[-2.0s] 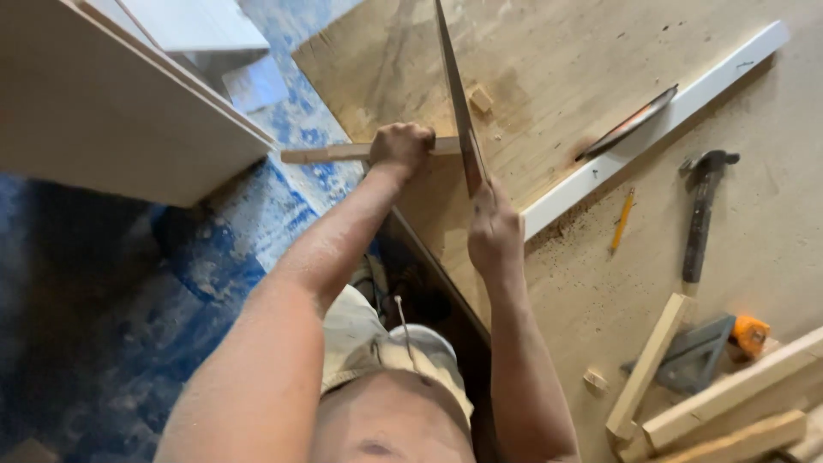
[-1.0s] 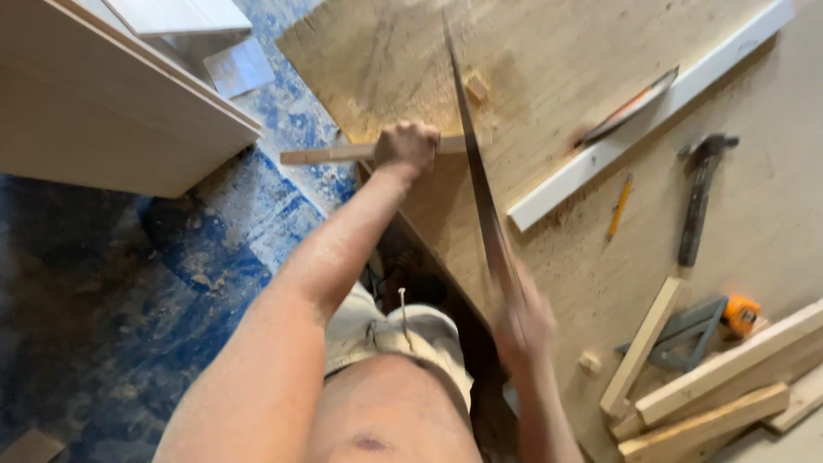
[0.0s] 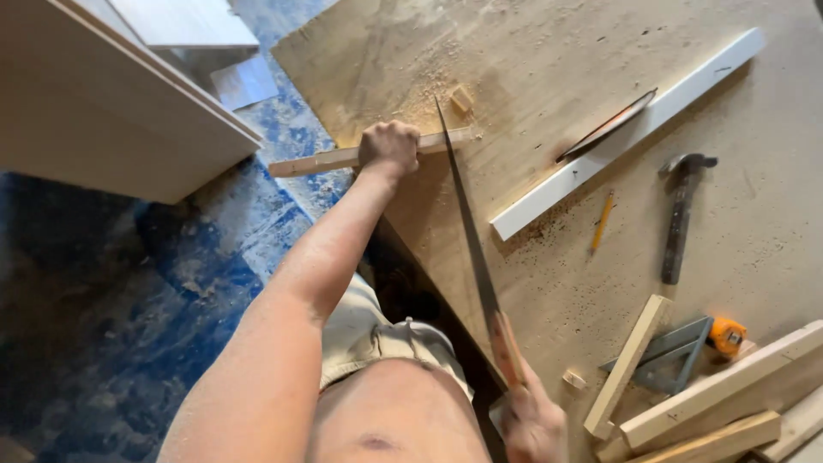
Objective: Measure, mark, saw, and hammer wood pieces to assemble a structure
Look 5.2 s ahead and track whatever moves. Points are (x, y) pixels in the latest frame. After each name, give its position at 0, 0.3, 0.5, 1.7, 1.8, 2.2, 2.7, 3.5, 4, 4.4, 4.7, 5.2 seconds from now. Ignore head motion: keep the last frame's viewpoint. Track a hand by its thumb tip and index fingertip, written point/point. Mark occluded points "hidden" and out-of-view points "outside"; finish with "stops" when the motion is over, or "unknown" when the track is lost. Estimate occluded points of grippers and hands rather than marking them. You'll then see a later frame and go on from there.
hand saw: (480, 264) (447, 114) (466, 217) (469, 214) (494, 263) (461, 172) (458, 163) (509, 68) (508, 78) stops
notched wooden stick: (358, 156) (357, 159) (350, 153) (351, 153) (357, 160) (354, 175) (357, 168) (291, 85) (298, 64) (299, 62) (299, 50) (329, 68)
small wood offcut: hidden hidden hidden hidden hidden hidden (433, 85) (433, 85) (413, 76) (393, 87) (392, 84) (374, 65)
left hand: (407, 151)/(409, 151) (404, 137)/(407, 146) (401, 140)/(404, 147) (399, 140)/(404, 148) (390, 145)/(403, 153) (397, 132)/(395, 124) (401, 138)/(405, 142) (341, 73)/(333, 68) (345, 69)/(351, 60) (345, 65)/(352, 55) (383, 44)/(360, 54) (363, 66)/(365, 61)
right hand: (516, 365)/(499, 328) (472, 217)/(464, 191) (507, 296)/(491, 264) (517, 314)/(497, 280) (540, 371)/(523, 321) (499, 235)/(478, 208) (505, 248)/(483, 257) (457, 122)/(471, 114) (414, 42)/(420, 33) (393, 45)/(394, 41) (394, 46)/(396, 43) (398, 59)/(402, 47)

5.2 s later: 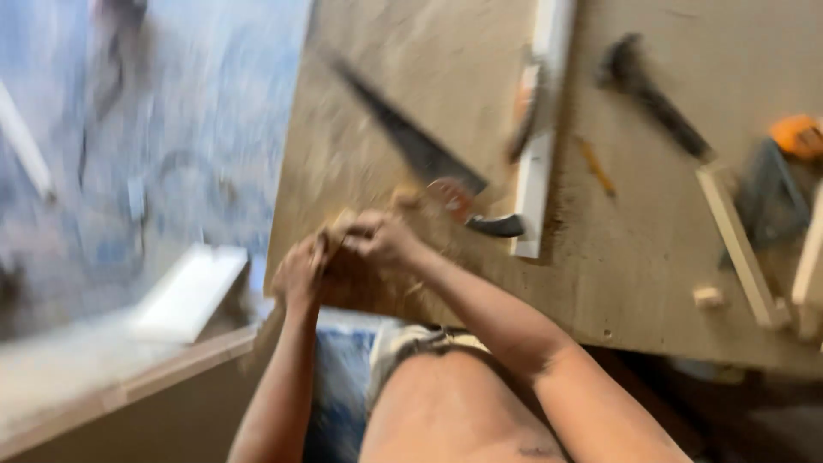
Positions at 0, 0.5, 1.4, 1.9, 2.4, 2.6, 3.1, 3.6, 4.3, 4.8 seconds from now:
hand saw: (418, 152) (418, 152) (419, 149) (434, 125) (554, 158) (683, 197) (776, 125) (768, 131) (758, 137) (758, 137)
notched wooden stick: (306, 270) (311, 265) (222, 266) (219, 210) hidden hidden hidden hidden hidden hidden
claw hammer: (656, 103) (656, 103) (656, 103) (656, 103) (656, 103) (656, 103) (656, 103) (656, 103) outside outside
small wood block: (406, 197) (406, 197) (406, 197) (406, 197) (398, 198) (395, 198) (606, 237) (592, 236) stops
small wood offcut: (329, 221) (307, 223) (209, 209) (219, 153) hidden hidden hidden hidden hidden hidden
left hand: (324, 246)/(322, 239) (324, 228)/(309, 223) (220, 239)/(200, 207) (233, 170)/(194, 136) (403, 205)/(415, 184) (425, 198)/(427, 188) (633, 255)/(638, 219) (669, 288)/(670, 266) (645, 271)/(643, 257) outside
right hand: (342, 240)/(337, 228) (394, 241)/(389, 211) (454, 229)/(461, 201) (436, 219)/(449, 186) (509, 269)/(520, 248) (605, 292)/(634, 267) (777, 209)/(788, 191) (775, 216)/(820, 188) outside outside

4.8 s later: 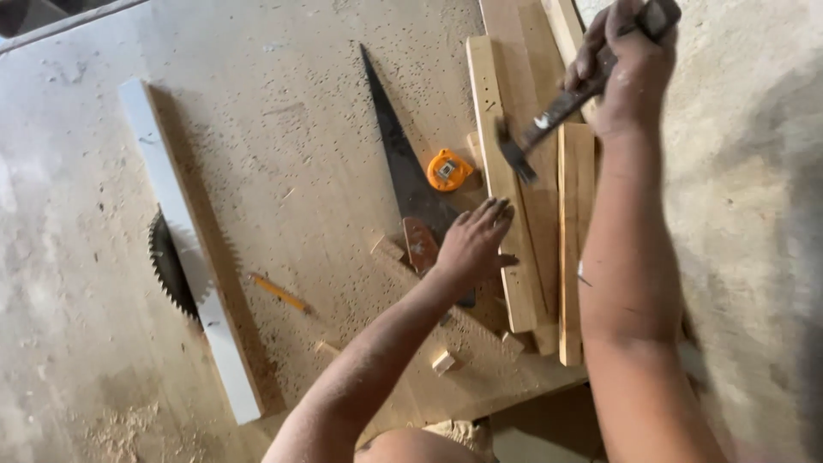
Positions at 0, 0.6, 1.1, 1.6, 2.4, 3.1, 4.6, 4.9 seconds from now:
claw hammer: (566, 103) (538, 135) (489, 256) (368, 353) (235, 343) (284, 352) (243, 373) (244, 374)
left hand: (517, 270)/(512, 210) (514, 272)/(516, 225) (417, 257)/(406, 223) (201, 379)/(193, 367) (197, 365)/(187, 356) (192, 374)/(191, 367) (195, 393)/(181, 382) (199, 390)/(182, 381)
right hand: (601, 6)/(604, 22) (568, 109)/(564, 131) (566, 246)/(556, 237) (419, 351)/(411, 353) (248, 387)/(216, 364) (290, 407)/(282, 369) (264, 415)/(238, 392) (252, 419)/(247, 395)

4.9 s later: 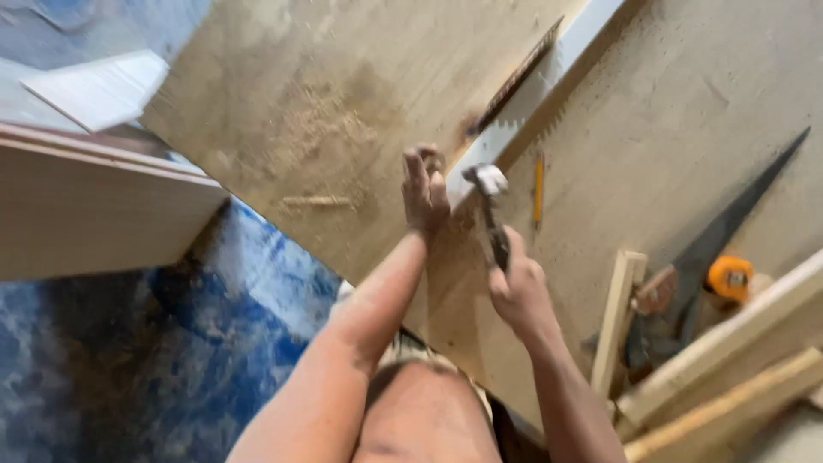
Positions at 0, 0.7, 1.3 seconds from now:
right hand: (489, 259)/(493, 237) (482, 251)/(491, 232) (472, 245)/(482, 231)

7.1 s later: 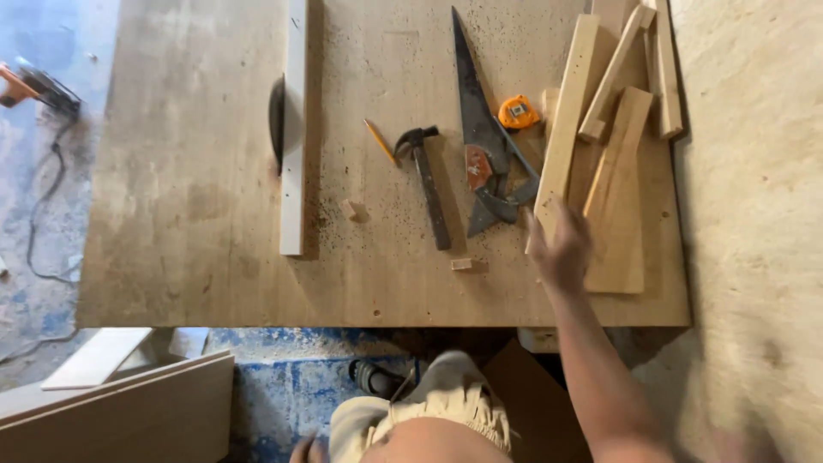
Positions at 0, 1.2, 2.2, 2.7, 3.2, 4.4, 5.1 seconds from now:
hand saw: (476, 122) (481, 137) hidden hidden outside (140, 282) (92, 285)
claw hammer: (428, 186) (451, 180) hidden hidden outside (172, 306) (116, 283)
orange tape measure: (517, 112) (530, 167) (528, 120) (513, 100) hidden hidden hidden
gray triangular speed square: (504, 195) (504, 195) (504, 195) (494, 174) hidden (218, 329) (198, 291)
left hand: (320, 439)/(316, 431) (496, 209)/(456, 211) unknown
right hand: (530, 212)/(549, 198) (526, 180)/(538, 154) (533, 108)/(540, 105) (501, 179)/(501, 170) unknown

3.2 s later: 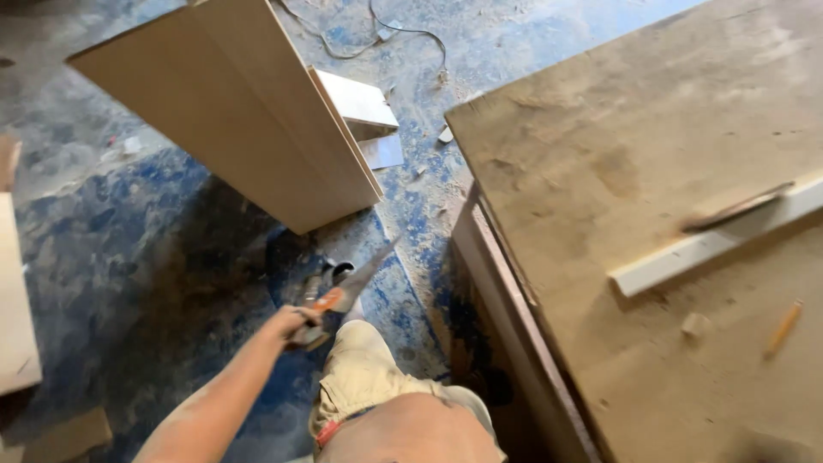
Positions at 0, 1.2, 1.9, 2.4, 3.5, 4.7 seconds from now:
hand saw: (354, 283) (415, 95) (402, 62) stops
claw hammer: (315, 298) (399, 128) (399, 73) stops
gray triangular speed square: hidden (418, 189) (426, 146) (415, 109) stops
large plywood panel: (238, 116) (238, 116) (238, 116) (238, 116) (291, 153) (383, 329)
left hand: (327, 318)/(328, 325) (410, 133)/(401, 133) (325, 226)/(325, 225) (153, 123)/(137, 119) (195, 130)/(206, 117) (145, 160)/(170, 159)

